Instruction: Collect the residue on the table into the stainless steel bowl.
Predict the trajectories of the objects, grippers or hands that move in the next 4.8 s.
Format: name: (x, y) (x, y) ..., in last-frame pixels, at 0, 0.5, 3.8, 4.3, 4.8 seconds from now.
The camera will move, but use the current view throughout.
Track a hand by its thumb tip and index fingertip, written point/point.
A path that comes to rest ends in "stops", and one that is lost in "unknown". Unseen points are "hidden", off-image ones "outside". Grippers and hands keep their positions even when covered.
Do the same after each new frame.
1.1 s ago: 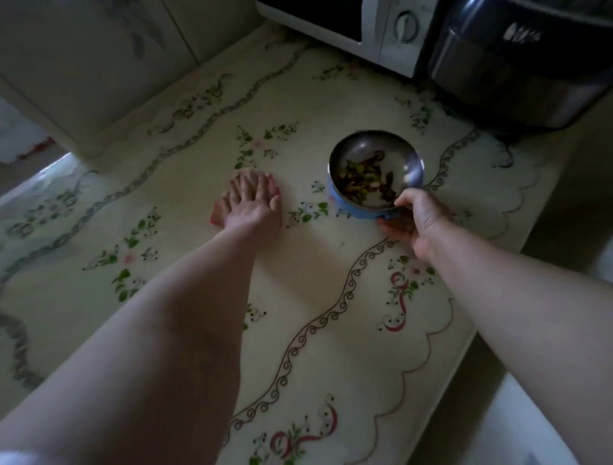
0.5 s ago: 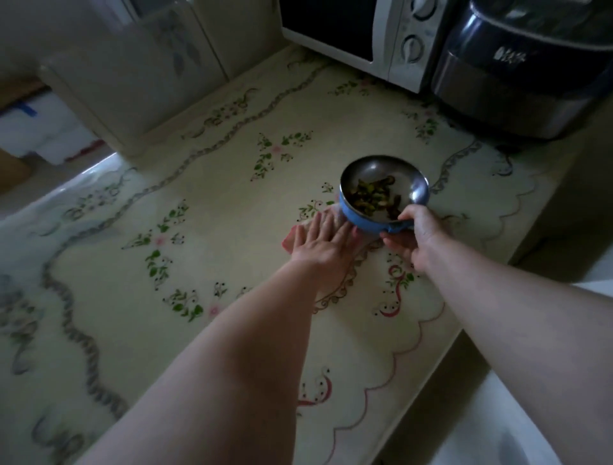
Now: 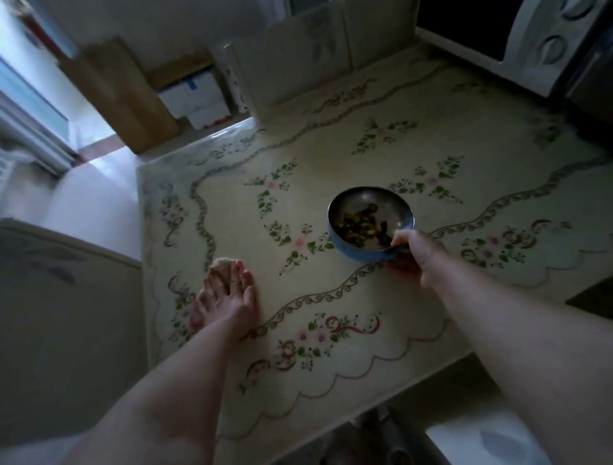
blue stainless steel bowl with food scraps: (371, 223) (340, 265) (183, 174) (222, 162) (231, 171)
pink and white wiping cloth: (222, 288) (309, 330) (169, 174) (211, 141) (256, 146)
left hand: (249, 284)/(230, 261) (341, 348)/(331, 308) (164, 186)/(183, 176) (209, 156)/(227, 144) (242, 163)/(267, 155)
right hand: (389, 245)/(387, 243) (361, 288)/(361, 288) (177, 195)/(175, 196) (211, 176)/(210, 178) (216, 178)/(224, 184)

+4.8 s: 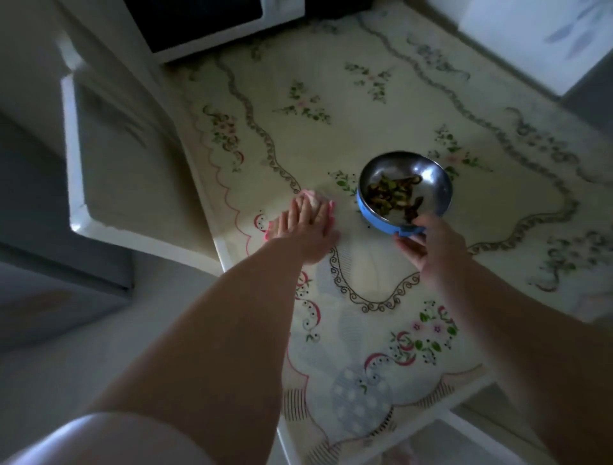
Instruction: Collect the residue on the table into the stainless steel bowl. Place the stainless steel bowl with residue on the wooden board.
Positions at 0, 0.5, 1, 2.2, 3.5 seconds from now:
blue stainless steel bowl with food scraps: (404, 193) (422, 223) (408, 254) outside outside
pink and white wiping cloth: (303, 214) (315, 269) (330, 317) hidden hidden
left hand: (337, 228)/(326, 197) (340, 298)/(349, 260) (361, 342)/(363, 301) outside outside
right hand: (409, 220)/(404, 221) (423, 250)/(422, 253) (421, 285)/(417, 293) outside outside

